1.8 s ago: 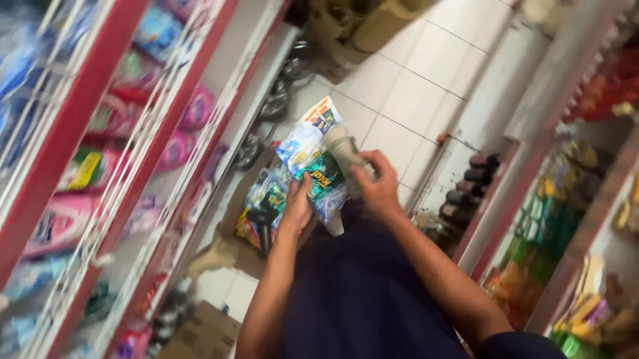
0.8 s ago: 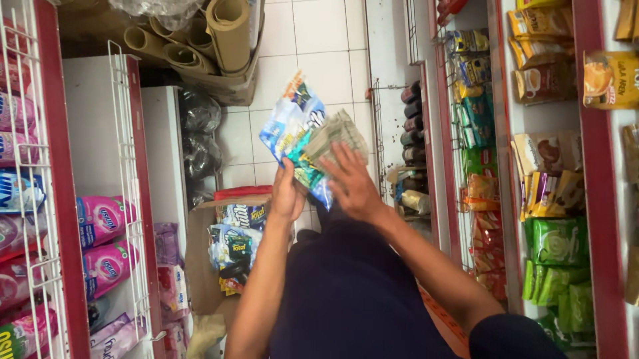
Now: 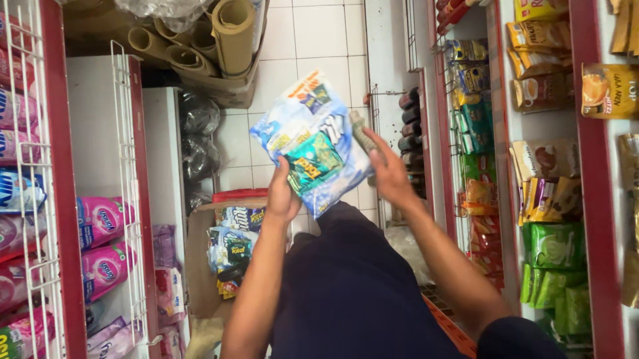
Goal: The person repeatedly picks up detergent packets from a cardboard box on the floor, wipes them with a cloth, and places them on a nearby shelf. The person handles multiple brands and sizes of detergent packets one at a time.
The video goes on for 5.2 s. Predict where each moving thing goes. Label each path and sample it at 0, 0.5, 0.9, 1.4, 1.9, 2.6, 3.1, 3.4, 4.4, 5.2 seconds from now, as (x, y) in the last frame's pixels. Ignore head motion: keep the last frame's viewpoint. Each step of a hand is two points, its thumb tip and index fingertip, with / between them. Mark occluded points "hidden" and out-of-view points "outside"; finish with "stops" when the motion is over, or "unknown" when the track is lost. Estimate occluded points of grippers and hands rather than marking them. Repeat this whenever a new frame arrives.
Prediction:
blue-white detergent packet with green sachet: (312, 146) (286, 163) (223, 203) (181, 239) (177, 221) (145, 187) (10, 146) outside outside outside
checked beige-green cloth: (363, 136) (288, 173) (240, 186) (207, 211) (192, 154) hidden hidden hidden hidden hidden
left hand: (280, 156)/(299, 142) (295, 167)/(299, 158) (225, 201)/(239, 188) (167, 233)/(183, 212) (161, 210)/(177, 188) (122, 207)/(113, 211) outside outside outside outside
right hand: (369, 155)/(363, 134) (302, 210)/(286, 185) (249, 212)/(237, 194) (210, 201)/(208, 193) (204, 161)/(195, 146) (164, 148)/(166, 162) (128, 151)/(105, 139) (14, 80)/outside outside outside

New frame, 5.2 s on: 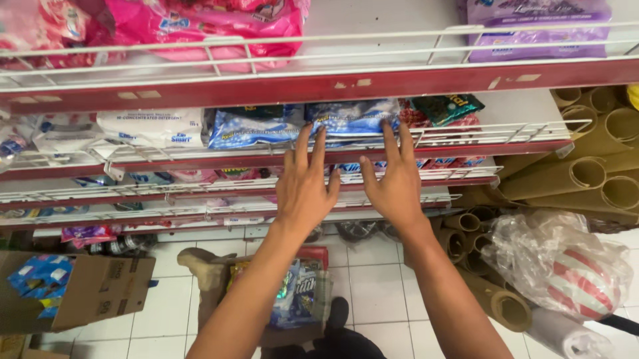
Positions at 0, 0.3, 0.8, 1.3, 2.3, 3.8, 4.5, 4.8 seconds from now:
blue-white detergent packet with green sachet: (284, 284) (284, 284) (284, 284) (284, 284) (286, 265) (255, 281) (213, 264) (229, 277)
checked beige-green cloth: hidden hidden (322, 272) (322, 272) (322, 272) (267, 270) (237, 270) (270, 279)
left hand: (339, 169)/(322, 127) (322, 218)/(316, 187) (263, 310)/(259, 297) (266, 318)/(259, 293) (263, 306)/(257, 286) (244, 279)/(261, 272) (195, 269)/(220, 260) (208, 272)/(234, 266)
right hand: (363, 157)/(388, 119) (331, 204)/(338, 184) (294, 297)/(296, 292) (300, 291)/(307, 286) (290, 279)/(296, 280) (242, 300)/(245, 274) (232, 306)/(231, 280) (247, 284)/(257, 266)

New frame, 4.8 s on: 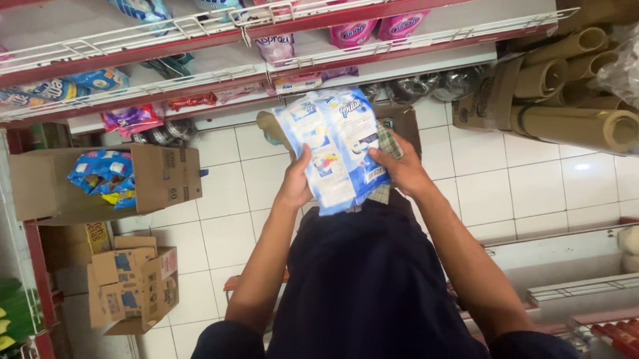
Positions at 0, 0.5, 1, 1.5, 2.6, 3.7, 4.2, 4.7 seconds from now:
blue-white detergent packet with green sachet: (335, 148) (325, 124) (354, 145) (323, 135) (344, 136) (373, 150) (333, 155) (312, 164)
checked beige-green cloth: (388, 143) (346, 156) (355, 126) (367, 153) (448, 108) (414, 119) stops
black handheld barcode scanner: (318, 157) (318, 157) (318, 157) (318, 157) (318, 157) (318, 157) (326, 151) (334, 145)
left hand: (307, 144)/(328, 137) (310, 144)/(323, 132) (329, 153)/(340, 142) (298, 140)/(322, 131) (321, 139)/(339, 135) (355, 146)/(367, 143) (324, 158)/(325, 154) (316, 171)/(310, 162)
right hand: (367, 150)/(367, 132) (347, 191)/(327, 166) (336, 160)/(329, 130) (363, 186)/(361, 156) (449, 119)/(468, 105) (432, 133)/(429, 136) (388, 156)/(388, 152) (336, 155)/(348, 147)

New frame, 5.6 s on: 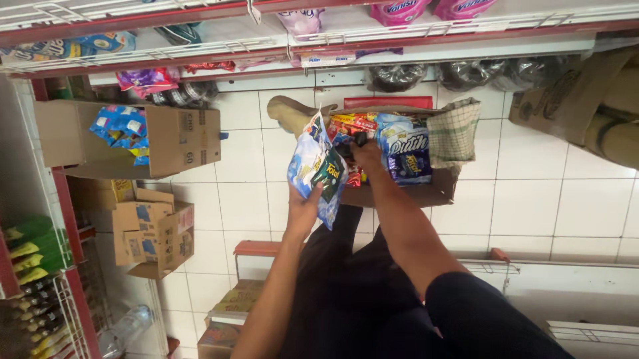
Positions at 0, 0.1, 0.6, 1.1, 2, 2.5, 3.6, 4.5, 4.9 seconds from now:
blue-white detergent packet with green sachet: (318, 170) (320, 170) (321, 155) (336, 145) (324, 137) (282, 137) (286, 155) (378, 155) (471, 115)
black handheld barcode scanner: (351, 146) (354, 147) (396, 151) (346, 205) (364, 195) (376, 191) (381, 182) hidden hidden
left hand: (320, 184)/(305, 167) (319, 186)/(306, 169) (299, 177)/(308, 156) (320, 144)/(342, 157) (290, 141)/(314, 126) (287, 161)/(276, 136) (297, 175)/(284, 151) (354, 210)/(369, 183) (365, 162)/(366, 107)
right hand: (348, 140)/(362, 143) (348, 140)/(359, 146) (396, 151)/(404, 130) (357, 191)/(357, 165) (363, 180)/(372, 154) (367, 180)/(372, 171) (377, 180)/(376, 182) (377, 191)/(390, 159) (497, 176)/(488, 142)

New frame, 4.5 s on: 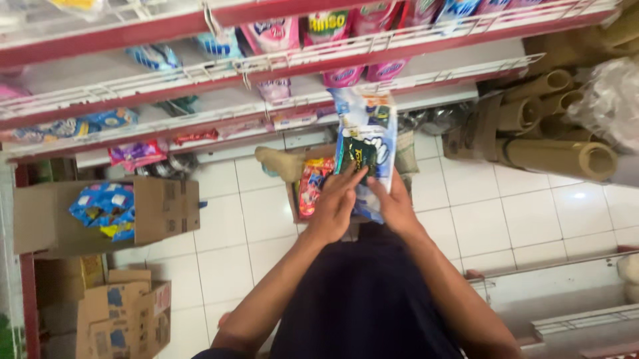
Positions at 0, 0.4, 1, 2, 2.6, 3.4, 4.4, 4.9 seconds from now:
blue-white detergent packet with green sachet: (365, 152) (413, 104) outside outside outside hidden hidden hidden
blue-white detergent packet with navy sachet: (367, 185) (367, 185) (367, 185) (367, 185) (367, 185) (367, 185) (367, 185) (368, 170)
left hand: (356, 192)/(363, 169) (362, 136)/(358, 101) outside outside outside (349, 196)/(344, 190) (346, 204)/(343, 202) (344, 202)/(341, 201)
right hand: (369, 181)/(374, 158) (444, 139)/(434, 125) outside outside outside (377, 196)/(378, 186) (355, 205)/(354, 190) (362, 195)/(365, 194)

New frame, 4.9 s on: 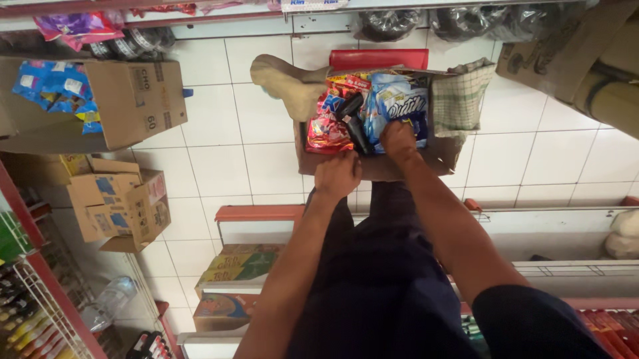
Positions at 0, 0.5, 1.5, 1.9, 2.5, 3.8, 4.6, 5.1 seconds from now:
blue-white detergent packet with navy sachet: (397, 110) (439, 275) hidden outside hidden hidden hidden hidden
checked beige-green cloth: (460, 99) (460, 99) (460, 99) (444, 111) (470, 149) outside outside outside
left hand: (357, 162)/(354, 156) (357, 145)/(354, 136) (372, 146)/(381, 137) (365, 151)/(372, 138) (366, 157)/(392, 143) outside outside (560, 187)/(552, 150)
right hand: (381, 134)/(385, 133) (389, 154)/(395, 149) (435, 148)/(431, 134) (451, 116)/(471, 99) (458, 171)/(474, 166) outside outside outside

